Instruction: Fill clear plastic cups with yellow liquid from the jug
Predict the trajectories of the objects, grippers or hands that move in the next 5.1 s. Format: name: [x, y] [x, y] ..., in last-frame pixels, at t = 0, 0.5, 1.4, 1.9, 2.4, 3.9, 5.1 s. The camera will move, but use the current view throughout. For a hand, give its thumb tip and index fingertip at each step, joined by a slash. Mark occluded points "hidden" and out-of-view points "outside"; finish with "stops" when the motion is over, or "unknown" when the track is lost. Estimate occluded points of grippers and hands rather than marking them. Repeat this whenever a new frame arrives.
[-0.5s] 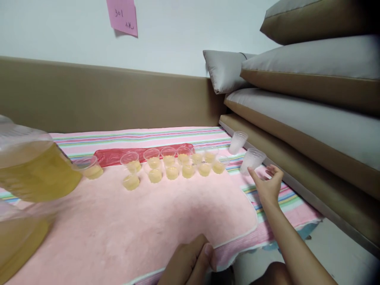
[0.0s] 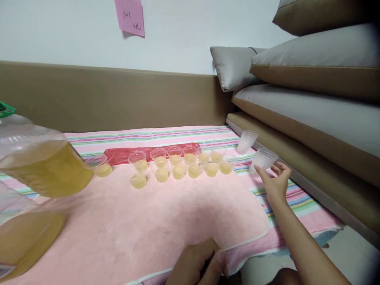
stack of clear plastic cups: [262, 162] [263, 163] [178, 198] [173, 205] [174, 207] [174, 224] [152, 185]
left hand: [227, 251]/[226, 277] [227, 252]/[226, 273] [186, 218]/[160, 184] [181, 219]/[159, 183] [184, 215]/[163, 184] [186, 232]/[183, 206] [154, 198]/[123, 178]
right hand: [255, 167]/[276, 163] [259, 166]/[280, 163] [191, 210]/[203, 181] [184, 213]/[196, 183] [186, 213]/[194, 184] [199, 213]/[211, 175] [200, 197]/[218, 169]

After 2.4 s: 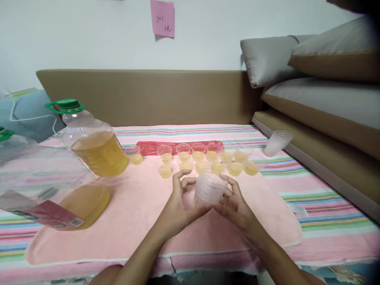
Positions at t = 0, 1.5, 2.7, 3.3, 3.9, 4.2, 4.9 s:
stack of clear plastic cups: [210, 191] [213, 203] [182, 172] [156, 164] [163, 168] [172, 171] [210, 194]
single clear plastic cup: hidden hidden [223, 188] [209, 192] [209, 191] [209, 191] hidden
left hand: [212, 203]/[191, 173] [212, 219]/[211, 195] [185, 184]/[161, 163] [165, 173]/[128, 165] [171, 175]/[139, 167] [179, 179]/[149, 170] [206, 207]/[180, 176]
right hand: [214, 201]/[220, 177] [227, 203]/[239, 170] [226, 190]/[246, 165] [204, 199]/[219, 170] [203, 199]/[216, 172] [203, 199]/[218, 172] [220, 213]/[229, 171]

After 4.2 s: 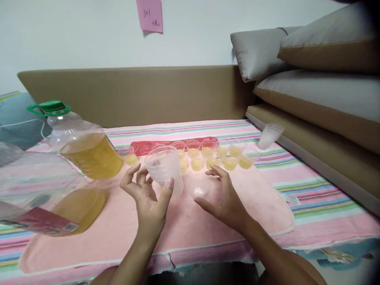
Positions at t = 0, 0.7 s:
stack of clear plastic cups: [166, 169] [201, 189]
left hand: [171, 178]/[141, 170] [199, 203]/[173, 174]
right hand: [198, 196]/[212, 168] [212, 208]/[221, 166]

